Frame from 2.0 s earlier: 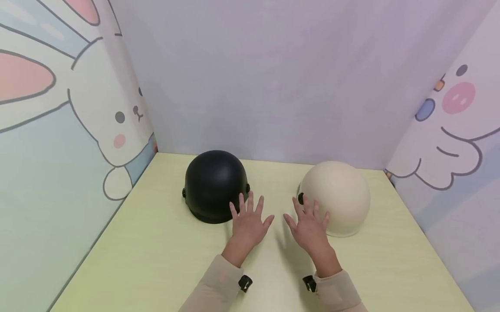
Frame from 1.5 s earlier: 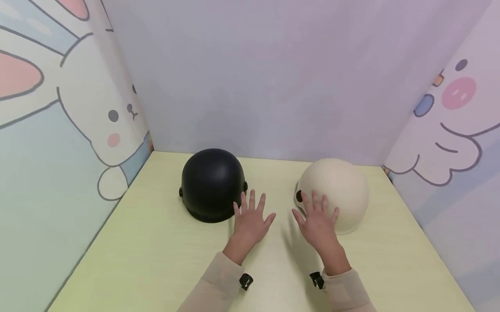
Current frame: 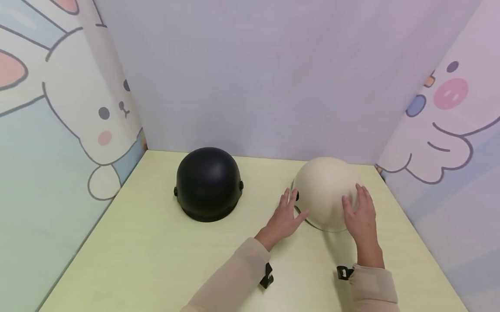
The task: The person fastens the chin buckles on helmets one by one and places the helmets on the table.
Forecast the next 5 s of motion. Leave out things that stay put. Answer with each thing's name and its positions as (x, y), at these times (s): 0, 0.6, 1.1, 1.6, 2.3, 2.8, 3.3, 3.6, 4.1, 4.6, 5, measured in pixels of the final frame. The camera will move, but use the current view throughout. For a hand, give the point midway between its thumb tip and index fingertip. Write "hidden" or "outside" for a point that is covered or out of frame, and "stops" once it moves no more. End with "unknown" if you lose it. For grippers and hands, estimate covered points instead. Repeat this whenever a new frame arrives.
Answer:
cream helmet: (327, 193) (327, 193) (328, 193) (327, 193) (325, 189) (324, 187) (320, 185) (317, 184) (315, 183) stops
left hand: (304, 200) (310, 197) (316, 194) (317, 193) (310, 192) (303, 192) (296, 194) (292, 194) (289, 195) (285, 192) (288, 175)
right hand: (355, 191) (364, 193) (363, 192) (362, 191) (354, 181) (343, 174) (329, 173) (321, 173) (316, 174) (309, 174) (310, 175)

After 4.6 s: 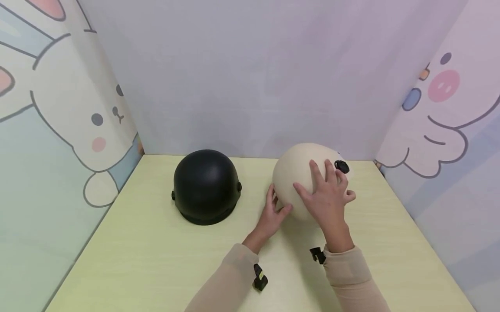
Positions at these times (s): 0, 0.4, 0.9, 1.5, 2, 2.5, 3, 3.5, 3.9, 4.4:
cream helmet: (309, 182) (310, 182) (310, 183) (311, 184) (300, 185) (297, 185) (295, 188) (291, 190) (287, 189) (283, 189)
left hand: (283, 192) (286, 175) (291, 173) (289, 178) (277, 184) (274, 181) (283, 173) (286, 174) (275, 173) (261, 174)
right hand: (306, 174) (307, 174) (319, 173) (334, 166) (310, 171) (307, 173) (313, 174) (327, 177) (331, 183) (322, 191)

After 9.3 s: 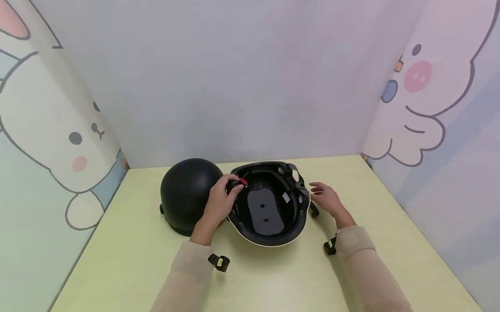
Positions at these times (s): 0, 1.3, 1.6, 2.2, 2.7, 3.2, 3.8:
left hand: (241, 184) (236, 183) (233, 177) (238, 178) (240, 177) (242, 180) (246, 180)
right hand: (312, 191) (317, 194) (321, 191) (332, 180) (329, 179) (329, 184) (321, 179)

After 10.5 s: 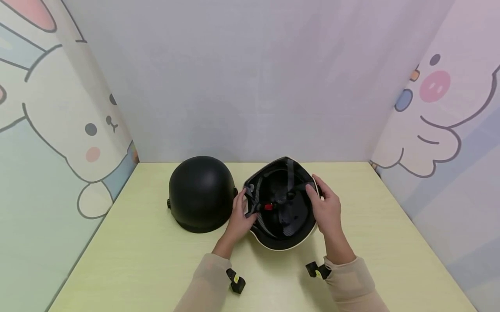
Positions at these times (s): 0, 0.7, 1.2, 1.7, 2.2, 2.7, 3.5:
cream helmet: (281, 204) (281, 203) (283, 203) (281, 205) (280, 205) (279, 204) (294, 203)
left hand: (251, 202) (252, 204) (252, 204) (251, 201) (284, 181) (306, 181) (294, 176)
right hand: (313, 181) (316, 182) (323, 186) (317, 187) (316, 186) (312, 186) (320, 179)

